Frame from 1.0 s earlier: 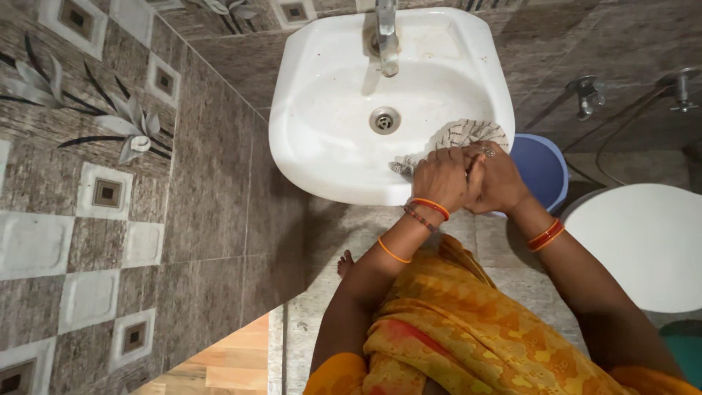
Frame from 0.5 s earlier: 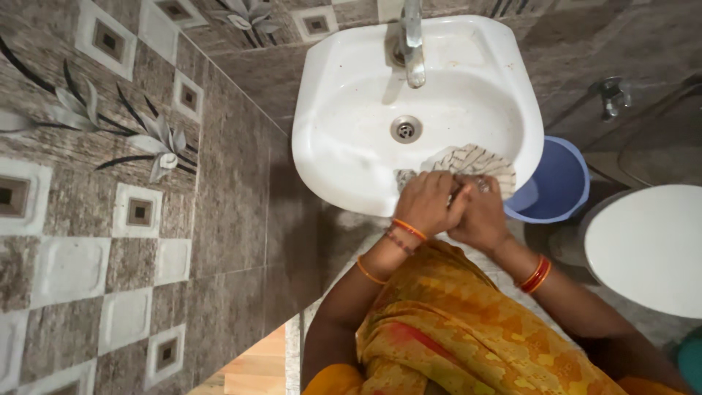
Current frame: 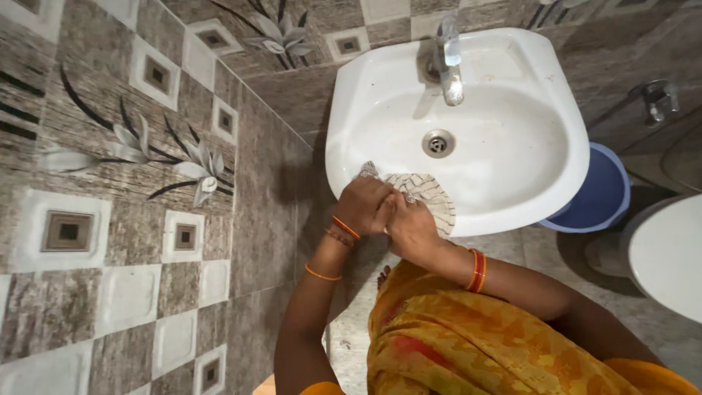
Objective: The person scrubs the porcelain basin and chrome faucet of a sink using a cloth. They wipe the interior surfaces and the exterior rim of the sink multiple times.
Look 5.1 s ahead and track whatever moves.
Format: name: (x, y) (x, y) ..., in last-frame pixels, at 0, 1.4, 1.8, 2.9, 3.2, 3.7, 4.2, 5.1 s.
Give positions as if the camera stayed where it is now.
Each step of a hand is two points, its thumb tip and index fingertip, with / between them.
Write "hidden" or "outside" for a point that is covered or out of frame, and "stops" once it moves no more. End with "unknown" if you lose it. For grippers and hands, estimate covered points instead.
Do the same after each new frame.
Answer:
white striped cloth: (415, 194) (532, 178) (534, 172) (403, 188) (414, 192) (512, 187) (536, 169) (412, 194)
left hand: (392, 199)/(390, 193) (568, 216)/(532, 187) (551, 221)/(522, 189) (383, 203)/(379, 193) (402, 213)/(399, 199) (531, 222)/(505, 198) (556, 209)/(531, 190) (391, 218)/(386, 204)
right hand: (393, 236)/(394, 200) (549, 217)/(532, 184) (534, 221)/(524, 186) (384, 228)/(382, 196) (404, 231)/(397, 200) (520, 231)/(506, 198) (541, 218)/(535, 182) (395, 238)/(395, 200)

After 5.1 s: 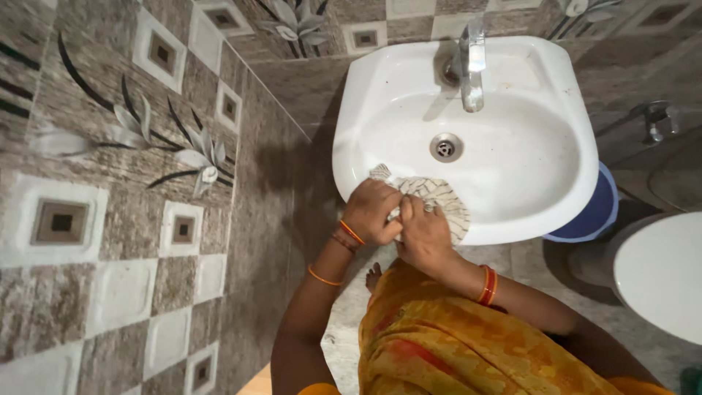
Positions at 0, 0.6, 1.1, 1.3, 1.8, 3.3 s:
white striped cloth: (422, 196) (417, 194) (502, 206) (536, 197) (546, 186) (467, 213)
left hand: (400, 220)/(396, 204) (400, 212)/(396, 199) (517, 240)/(498, 215) (559, 231)/(531, 214) (549, 232)/(528, 213) (469, 250)/(453, 222)
right hand: (401, 239)/(404, 201) (396, 238)/(397, 201) (509, 251)/(500, 215) (546, 240)/(535, 205) (537, 240)/(529, 199) (476, 253)/(461, 220)

